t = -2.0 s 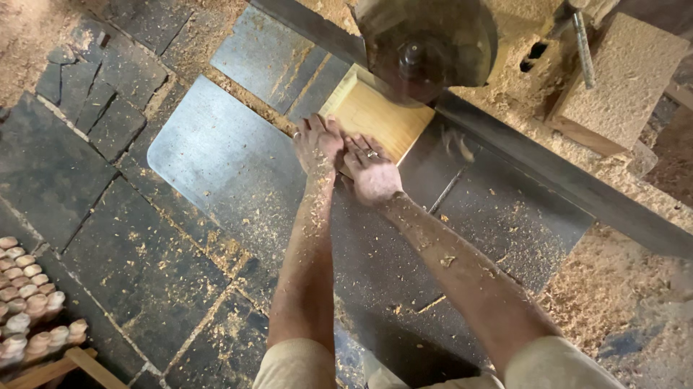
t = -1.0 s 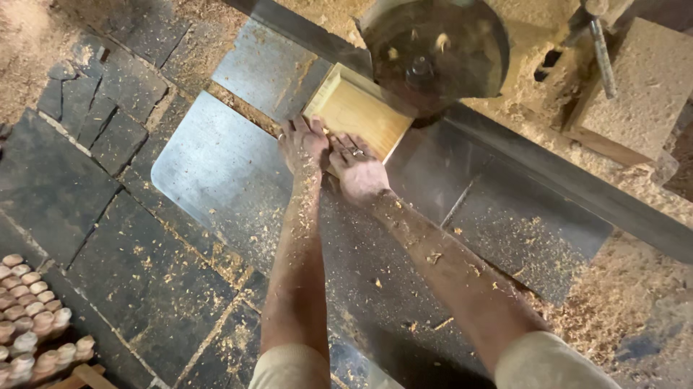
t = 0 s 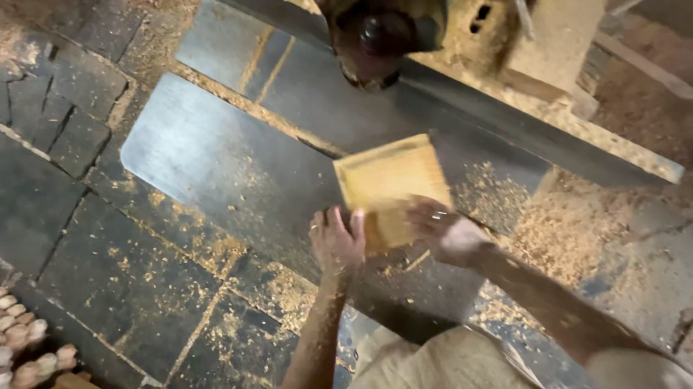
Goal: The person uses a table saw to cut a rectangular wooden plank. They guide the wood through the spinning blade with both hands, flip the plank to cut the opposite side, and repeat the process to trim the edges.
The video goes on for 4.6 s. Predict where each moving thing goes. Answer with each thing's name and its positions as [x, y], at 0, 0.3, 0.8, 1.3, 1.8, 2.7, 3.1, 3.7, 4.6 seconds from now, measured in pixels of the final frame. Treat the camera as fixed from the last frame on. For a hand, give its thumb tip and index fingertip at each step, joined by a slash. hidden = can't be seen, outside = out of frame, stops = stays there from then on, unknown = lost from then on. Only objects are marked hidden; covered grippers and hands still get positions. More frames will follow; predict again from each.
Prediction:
square wooden panel: [394, 192] [453, 209] [445, 151] [442, 143] [440, 139] [439, 138] [437, 136] [434, 135] [429, 131]
left hand: [356, 209]/[332, 200] [412, 201]/[382, 181] [399, 155]/[380, 145] [395, 144]/[376, 142] [392, 142]/[376, 143] [387, 139]/[371, 142] [386, 138]/[370, 142] [383, 138]/[368, 142] [379, 137]/[365, 142]
right hand: [426, 235]/[408, 213] [429, 273]/[433, 242] [428, 211]/[427, 187] [420, 197]/[426, 181] [420, 195]/[425, 182] [416, 192]/[422, 180] [414, 192]/[420, 181] [412, 192]/[417, 181] [408, 190]/[414, 180]

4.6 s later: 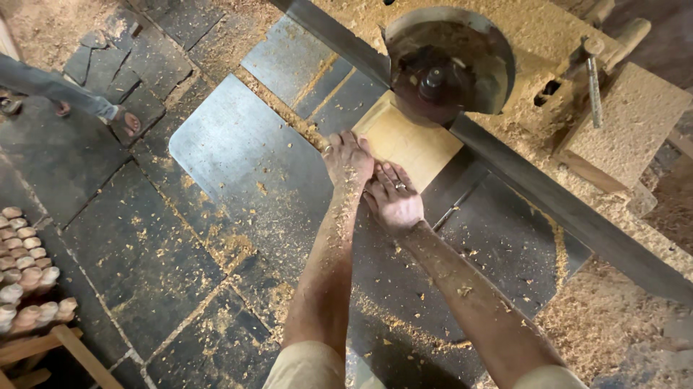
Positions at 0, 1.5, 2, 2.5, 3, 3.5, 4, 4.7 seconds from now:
square wooden panel: [405, 145] [400, 140] [396, 135] [391, 128] [449, 189] [502, 189] [468, 166] [421, 121]
left hand: [361, 138]/[349, 139] [357, 129]/[345, 126] [355, 126]/[343, 125] [352, 121]/[341, 120] [413, 192]/[397, 182] [457, 177]/[437, 169] [425, 150]/[409, 145] [384, 114]/[369, 108]
right hand: [366, 191]/[373, 183] [365, 187]/[368, 175] [361, 183]/[365, 173] [359, 176]/[365, 164] [427, 247]/[429, 229] [466, 234]/[478, 226] [432, 203]/[441, 193] [390, 160]/[398, 146]

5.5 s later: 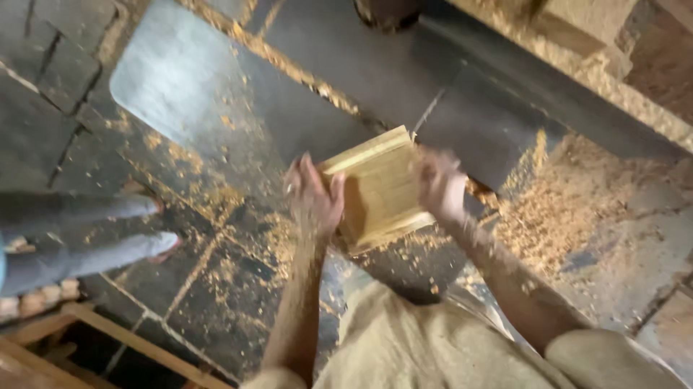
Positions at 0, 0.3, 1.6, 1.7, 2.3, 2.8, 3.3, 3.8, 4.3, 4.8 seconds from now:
square wooden panel: [379, 190] [404, 226] [433, 118] [429, 117] [415, 106] [412, 105] [410, 105] [407, 103] [405, 101] [401, 98]
left hand: [339, 176]/[306, 159] [373, 206]/[353, 193] [389, 120]/[367, 119] [386, 119]/[364, 119] [369, 103]/[351, 108] [365, 102]/[348, 108] [363, 102]/[345, 106] [359, 100]/[342, 105] [356, 98]/[339, 104] [354, 94]/[335, 100]
right hand: [422, 165]/[419, 155] [413, 163]/[416, 158] [410, 189]/[413, 161] [403, 185]/[409, 160] [388, 168]/[395, 146] [383, 167]/[389, 150] [382, 165]/[387, 150] [378, 163]/[384, 150] [376, 162]/[382, 147] [373, 159]/[379, 144]

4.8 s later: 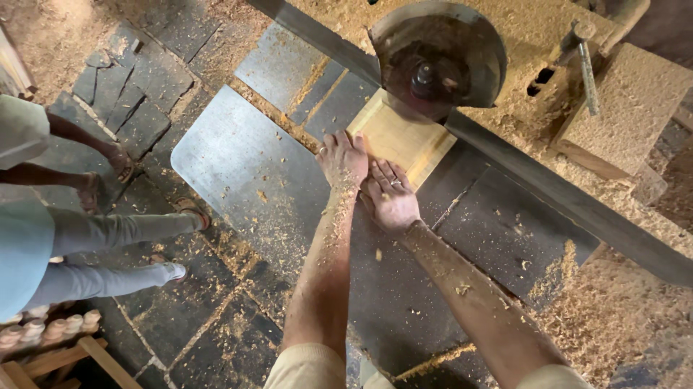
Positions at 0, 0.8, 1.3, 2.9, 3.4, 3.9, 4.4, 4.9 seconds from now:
square wooden panel: [400, 143] [396, 139] [389, 136] outside outside outside outside outside
left hand: [359, 134]/[343, 136] [355, 132]/[340, 131] [351, 128]/[337, 130] outside outside outside outside outside
right hand: [363, 192]/[371, 180] [361, 192]/[365, 180] [357, 191]/[361, 176] outside unknown

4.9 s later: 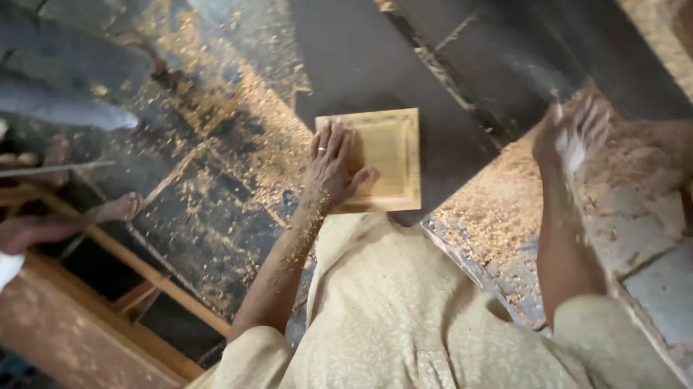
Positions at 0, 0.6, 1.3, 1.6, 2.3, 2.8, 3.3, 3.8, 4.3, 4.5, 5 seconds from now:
square wooden panel: [368, 160] [487, 120] [511, 82] [513, 69] [479, 93] [473, 91] [466, 92] [462, 113] [536, 17] [523, 19] outside
left hand: [369, 167]/[345, 125] [487, 115]/[458, 83] [506, 78]/[479, 53] [508, 64]/[482, 39] [472, 97]/[444, 68] [464, 91]/[433, 67] [456, 93]/[425, 70] [453, 112]/[421, 90] [526, 12]/outside [515, 9]/outside outside
right hand: [553, 109]/[589, 98] [486, 272]/[486, 273] [546, 162]/[543, 169] [523, 149]/[519, 153] [544, 97]/[562, 69] [535, 19]/[530, 1] [586, 102]/[592, 90] [546, 154]/[549, 124] [594, 114]/[609, 110] [574, 107]/[588, 103] [560, 104]/[572, 100]

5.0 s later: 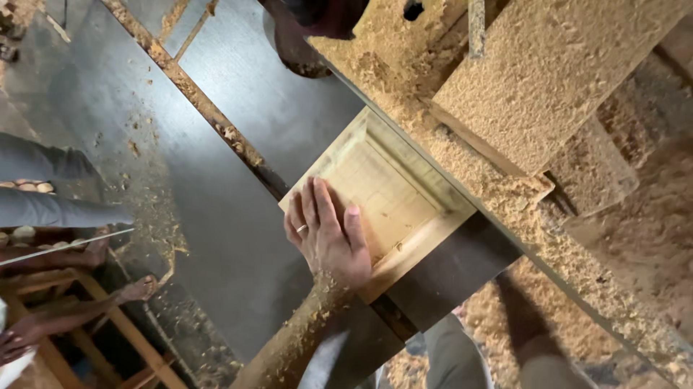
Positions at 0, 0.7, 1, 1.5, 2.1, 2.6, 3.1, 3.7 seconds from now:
square wooden panel: [376, 203] [356, 168] [341, 186] [321, 178] [315, 169] [323, 143] [321, 136] [302, 121]
left hand: [354, 209]/[318, 183] [336, 184]/[296, 158] [325, 193]/[281, 169] [304, 200]/[259, 162] [274, 156]/[257, 136] [274, 127]/[256, 112] [271, 120]/[253, 107] [252, 108]/[238, 93]
right hand: [550, 249]/[571, 240] [522, 232]/[537, 222] [498, 249]/[509, 234] [343, 303]/[336, 278] [268, 246]/[272, 221] [269, 220]/[276, 191] [270, 214]/[273, 184] [250, 202]/[249, 169]

